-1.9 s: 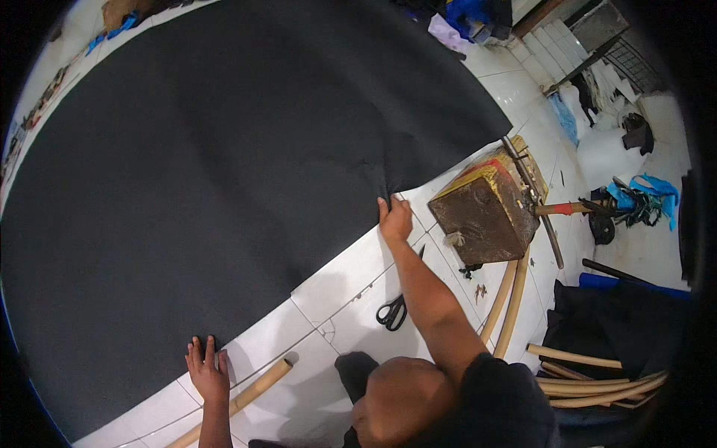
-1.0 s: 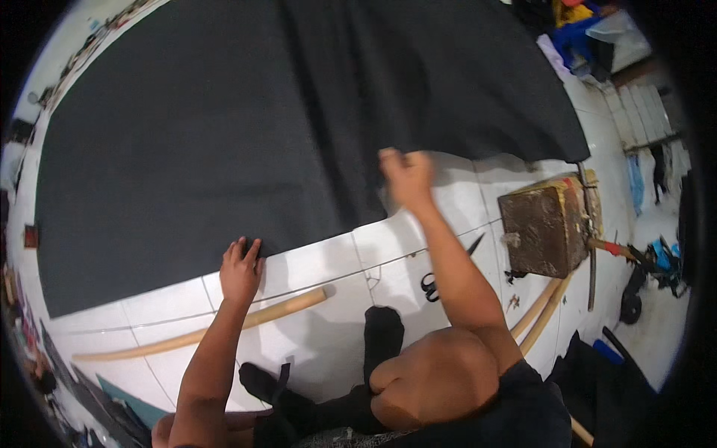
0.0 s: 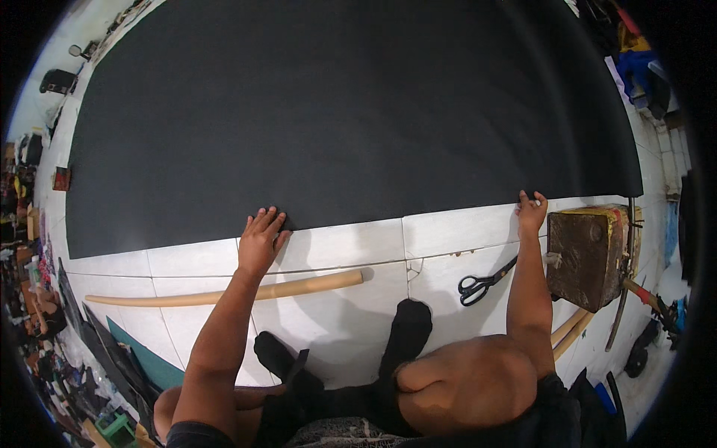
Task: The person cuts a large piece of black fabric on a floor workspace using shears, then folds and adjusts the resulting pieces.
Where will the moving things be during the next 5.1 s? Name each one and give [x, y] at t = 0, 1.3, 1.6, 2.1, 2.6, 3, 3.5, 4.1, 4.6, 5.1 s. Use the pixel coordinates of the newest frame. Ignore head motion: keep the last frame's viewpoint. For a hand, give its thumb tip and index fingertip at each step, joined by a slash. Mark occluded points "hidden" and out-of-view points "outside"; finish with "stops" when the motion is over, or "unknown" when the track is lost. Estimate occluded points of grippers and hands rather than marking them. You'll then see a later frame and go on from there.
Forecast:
long cardboard tube: [213, 298] [196, 300] [190, 263] [202, 199] [175, 114] [194, 50] [374, 27] [201, 69] [147, 242] [192, 277]
left hand: [287, 232]/[281, 214] [207, 288]/[199, 305] [217, 241]/[213, 255] [226, 193]/[218, 205] [212, 201]/[189, 207] [211, 203]/[187, 208] [215, 200]/[190, 205] [232, 210]/[203, 211] [229, 225]/[217, 215] [220, 265]/[209, 281]
right hand: [521, 191]/[533, 191] [374, 225]/[378, 206] [369, 216]/[378, 199] [371, 227]/[370, 196] [283, 120]/[273, 100] [281, 88]/[285, 70] [459, 183]/[471, 163] [322, 129]/[321, 100] [243, 227]/[219, 209] [320, 260]/[309, 235]

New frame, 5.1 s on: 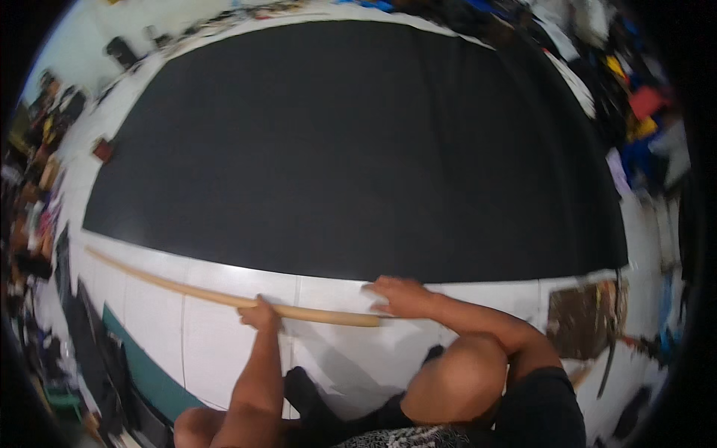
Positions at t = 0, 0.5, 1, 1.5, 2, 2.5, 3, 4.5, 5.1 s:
large black fabric sheet: [347, 146] [347, 146] [347, 146] [347, 146] [440, 186] [434, 181] [434, 178] [391, 190] [391, 190]
long cardboard tube: [224, 299] [242, 305] stops
black-handled shears: hidden [512, 344] [498, 330] [469, 313] [472, 303] [466, 297] [476, 265] [454, 130] [457, 108]
left hand: [259, 297]/[241, 309] [371, 281]/[369, 252] [423, 289]/[430, 276] [430, 290]/[432, 276] [432, 288]/[434, 283] [432, 288]/[433, 285] [426, 297]/[432, 286] [441, 277]/[438, 259] [435, 196]/[419, 167]
right hand: [375, 309]/[368, 288] [474, 356]/[485, 357] [466, 365]/[467, 364] [438, 383]/[439, 391] [432, 337]/[432, 347] [428, 333]/[429, 343] [436, 296]/[434, 313] [432, 139]/[435, 156] [433, 142]/[436, 160]

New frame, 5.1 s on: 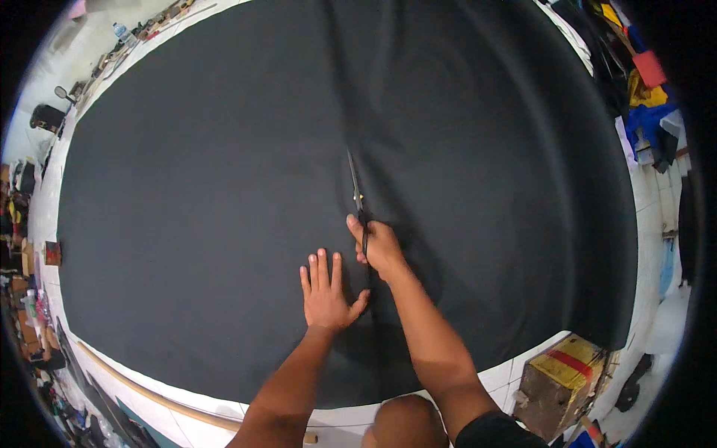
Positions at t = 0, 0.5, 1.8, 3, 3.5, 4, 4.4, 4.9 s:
black-handled shears: [360, 204] outside outside outside [452, 188] [473, 142] [472, 437] outside
left hand: [364, 293]/[334, 255] [368, 309]/[338, 274] unknown
right hand: [348, 217]/[358, 240] [332, 136]/[347, 161] [324, 44]/[335, 60] [343, 23]/[356, 33] [438, 242]/[467, 230] [433, 219]/[462, 216] [448, 387]/[460, 384] [433, 414]/[440, 413]

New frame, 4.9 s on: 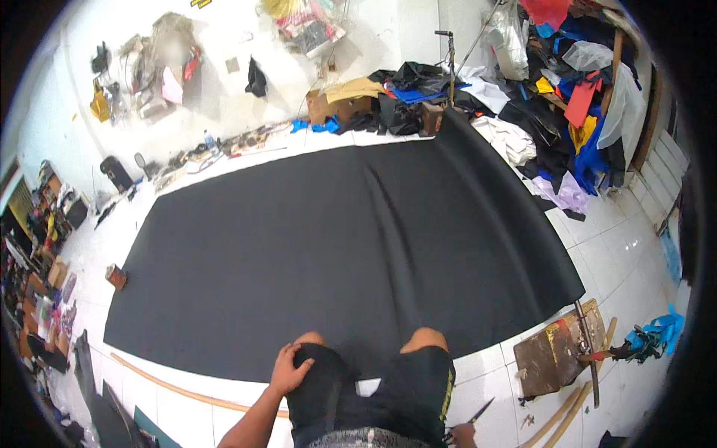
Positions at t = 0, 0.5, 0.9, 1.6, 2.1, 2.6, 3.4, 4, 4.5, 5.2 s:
large black fabric sheet: [347, 258] [347, 258] [455, 205] [499, 119] [454, 40] [392, 49] [193, 53] [118, 93] [96, 120] [74, 151]
left hand: [312, 364]/[298, 346] [325, 399]/[318, 372] [358, 438]/[353, 418] [479, 204]/[468, 206] [429, 135]/[436, 147] [339, 139]/[341, 148] [210, 134]/[215, 139] [153, 151]/[159, 152] [128, 149]/[132, 150] [107, 165]/[111, 165]
right hand: [449, 431]/[456, 432] [406, 366]/[416, 348] [469, 320]/[467, 332] [526, 253]/[523, 255] [494, 134]/[500, 143] [346, 192]/[367, 208] [139, 260]/[146, 278] [94, 272]/[98, 281] [80, 239]/[81, 242] [54, 237]/[53, 240]

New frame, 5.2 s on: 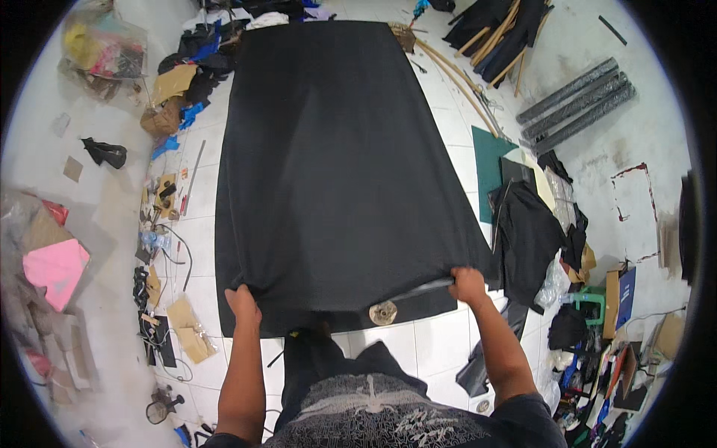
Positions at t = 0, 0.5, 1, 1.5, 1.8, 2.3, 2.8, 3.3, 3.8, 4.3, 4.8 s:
large black fabric sheet: [342, 162] [382, 235] [361, 235] [347, 234] [349, 235] [338, 231] [341, 233] [357, 249] [364, 246] [369, 249] [379, 260]
rusty red tin can: [383, 314] [383, 314] [383, 314] [383, 314] [383, 314] [383, 314] [380, 315] [372, 349] stops
left hand: [242, 287]/[237, 283] [259, 384]/[250, 375] [301, 349]/[299, 349] [309, 313]/[312, 316] [303, 314]/[305, 320] [304, 310]/[307, 314] [304, 309]/[308, 313] [301, 310]/[303, 314] [299, 317]/[298, 322] [299, 323]/[297, 327] [293, 329]/[290, 328]
right hand: [451, 285]/[455, 279] [462, 361]/[467, 353] [443, 327]/[446, 324] [430, 295]/[433, 293] [428, 298]/[433, 295] [391, 311]/[395, 300] [379, 319]/[383, 313] [371, 352]/[374, 345] [377, 340]/[383, 336] [435, 312]/[436, 315] [458, 300]/[462, 299]

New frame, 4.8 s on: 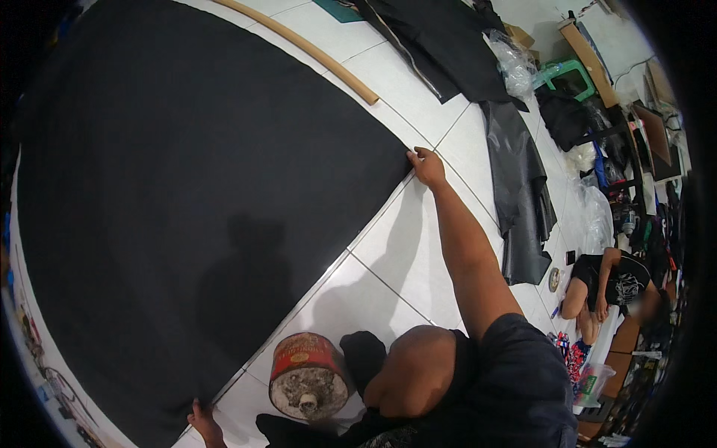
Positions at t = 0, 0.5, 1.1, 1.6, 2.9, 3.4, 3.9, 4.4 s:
large black fabric sheet: [185, 190] [183, 197] [187, 194] [181, 206] [166, 250] [138, 244] [135, 237] [135, 237]
left hand: [199, 403]/[195, 402] [199, 404]/[196, 403] [204, 404]/[198, 401] [194, 398]/[200, 403] [193, 395]/[205, 399] [172, 424]/[180, 428] [205, 399]/[187, 393] [220, 393]/[197, 379]
right hand: [409, 153]/[415, 150] [404, 156]/[409, 156] [407, 155]/[411, 156] [410, 153]/[415, 150] [320, 281]/[304, 273] [328, 270]/[312, 262] [325, 277]/[310, 266] [339, 397]/[325, 383]

